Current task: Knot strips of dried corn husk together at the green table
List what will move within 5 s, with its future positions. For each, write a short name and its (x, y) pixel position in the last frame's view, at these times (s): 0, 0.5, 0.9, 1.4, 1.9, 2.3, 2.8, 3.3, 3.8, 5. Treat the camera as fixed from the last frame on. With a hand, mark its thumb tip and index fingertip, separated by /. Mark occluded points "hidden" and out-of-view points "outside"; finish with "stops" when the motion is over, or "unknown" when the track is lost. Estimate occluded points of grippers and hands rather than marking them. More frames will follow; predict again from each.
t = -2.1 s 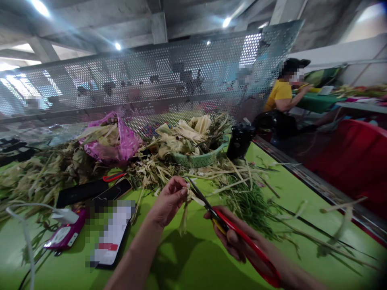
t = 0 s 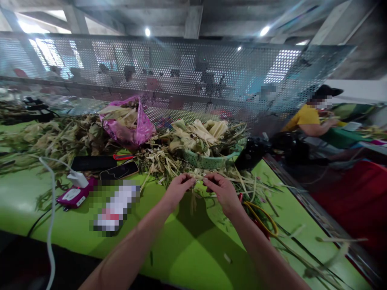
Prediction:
red and yellow handled scissors: (249, 209) (249, 209) (249, 209) (243, 217) (250, 204) (249, 205) (219, 208) (216, 208) (242, 204) (247, 215)
left hand: (197, 179)/(196, 182) (194, 176)/(190, 177) (191, 175)/(188, 178) (190, 174)/(188, 176) (191, 175)/(188, 176) (192, 175)/(189, 176) (197, 180)/(192, 180) (200, 183)/(196, 182) (192, 175)/(191, 179) (194, 178)/(191, 175)
right hand: (203, 179)/(204, 180) (198, 184)/(199, 185) (197, 186)/(199, 190) (227, 193)/(221, 188) (259, 215)/(254, 198) (247, 213)/(244, 195) (216, 214)/(210, 193) (212, 208)/(208, 197) (239, 207)/(237, 195) (196, 184)/(199, 186)

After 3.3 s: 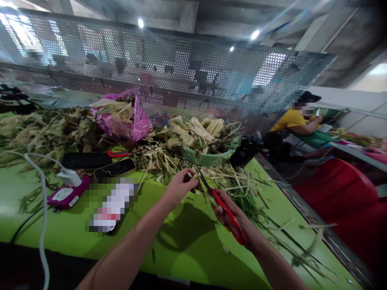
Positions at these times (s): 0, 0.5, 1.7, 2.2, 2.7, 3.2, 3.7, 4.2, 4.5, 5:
red and yellow handled scissors: (219, 203) (240, 199) (247, 209) stops
left hand: (201, 179)/(196, 179) (193, 172)/(192, 175) (196, 175)/(191, 172) (196, 176)/(192, 176) (196, 173)/(191, 175) (202, 180)/(196, 177) (192, 171)/(188, 170) (199, 182)/(200, 177) (194, 174)/(191, 169) (194, 176)/(191, 174)
right hand: (214, 204)/(208, 193) (237, 202)/(234, 190) (197, 180)/(199, 183) (201, 178)/(199, 174) (200, 178)/(199, 170) (201, 175)/(202, 175) (194, 182)/(196, 183) (198, 177)/(201, 180) (204, 176)/(204, 173) (199, 183)/(200, 186)

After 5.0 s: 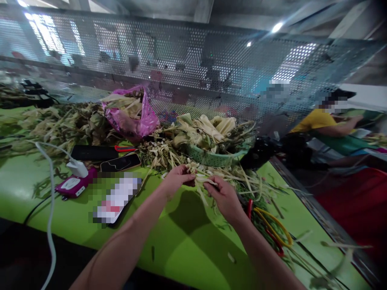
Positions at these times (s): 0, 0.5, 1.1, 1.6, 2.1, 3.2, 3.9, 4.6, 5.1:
knotted corn husk strips: (198, 177) (199, 180) (200, 186) (199, 183) (201, 181) (207, 183) (203, 181) (205, 182) (209, 183)
left hand: (200, 176)/(197, 173) (201, 178)/(198, 172) (204, 179)/(199, 174) (203, 184)/(200, 177) (201, 190)/(198, 177) (203, 182)/(204, 185) (204, 184)/(200, 183) (207, 183)/(200, 181) (211, 186)/(206, 185)
right hand: (206, 183)/(206, 187) (213, 179)/(212, 188) (203, 187)/(205, 189) (204, 187)/(208, 189) (205, 186)/(207, 183) (212, 179)/(211, 183) (213, 181)/(215, 178) (213, 179)/(212, 179) (214, 178)/(212, 177)

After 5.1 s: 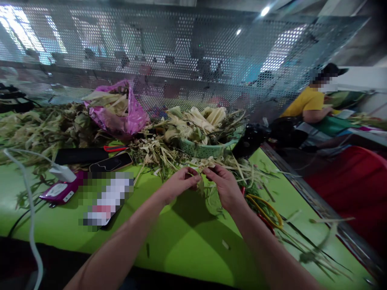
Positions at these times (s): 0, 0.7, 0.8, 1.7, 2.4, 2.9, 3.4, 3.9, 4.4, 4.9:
left hand: (202, 178)/(198, 177) (198, 177)/(198, 177) (198, 177)/(201, 177) (202, 176)/(203, 175) (201, 175)/(200, 177) (194, 168)/(192, 172) (198, 171)/(193, 174) (194, 167)/(191, 171) (192, 169)/(188, 173) (194, 167)/(192, 169)
right hand: (204, 169)/(203, 168) (203, 170)/(203, 169) (204, 169)/(203, 170) (208, 169)/(209, 173) (205, 170)/(206, 173) (196, 181)/(197, 180) (203, 171)/(203, 173) (199, 174)/(199, 175) (195, 179)/(196, 179) (198, 176)/(201, 177)

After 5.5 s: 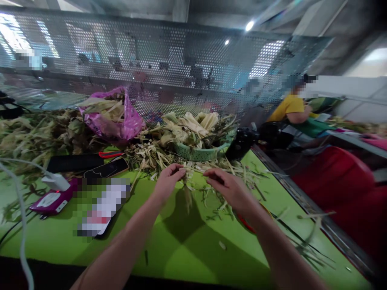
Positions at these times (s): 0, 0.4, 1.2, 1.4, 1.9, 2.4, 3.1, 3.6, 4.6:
knotted corn husk strips: (186, 179) (186, 180) (184, 183) (185, 185) (188, 183) (188, 182) (191, 182) (193, 181) (194, 182)
red and yellow handled scissors: (247, 217) (241, 201) (244, 199) (228, 200) (220, 199) (222, 199) (234, 194) (239, 201) (239, 201)
left hand: (187, 170)/(187, 171) (188, 173)/(189, 174) (192, 176)/(191, 177) (194, 176)/(193, 176) (196, 178)/(195, 178) (196, 180)/(195, 178) (194, 177)/(193, 177) (192, 176)/(188, 175) (195, 176)/(192, 177)
right hand: (208, 179)/(205, 177) (254, 212)/(243, 193) (242, 204)/(232, 186) (228, 207)/(216, 189) (220, 205)/(208, 190) (219, 205)/(210, 192) (238, 199)/(233, 185) (192, 187)/(195, 188) (196, 187)/(198, 189)

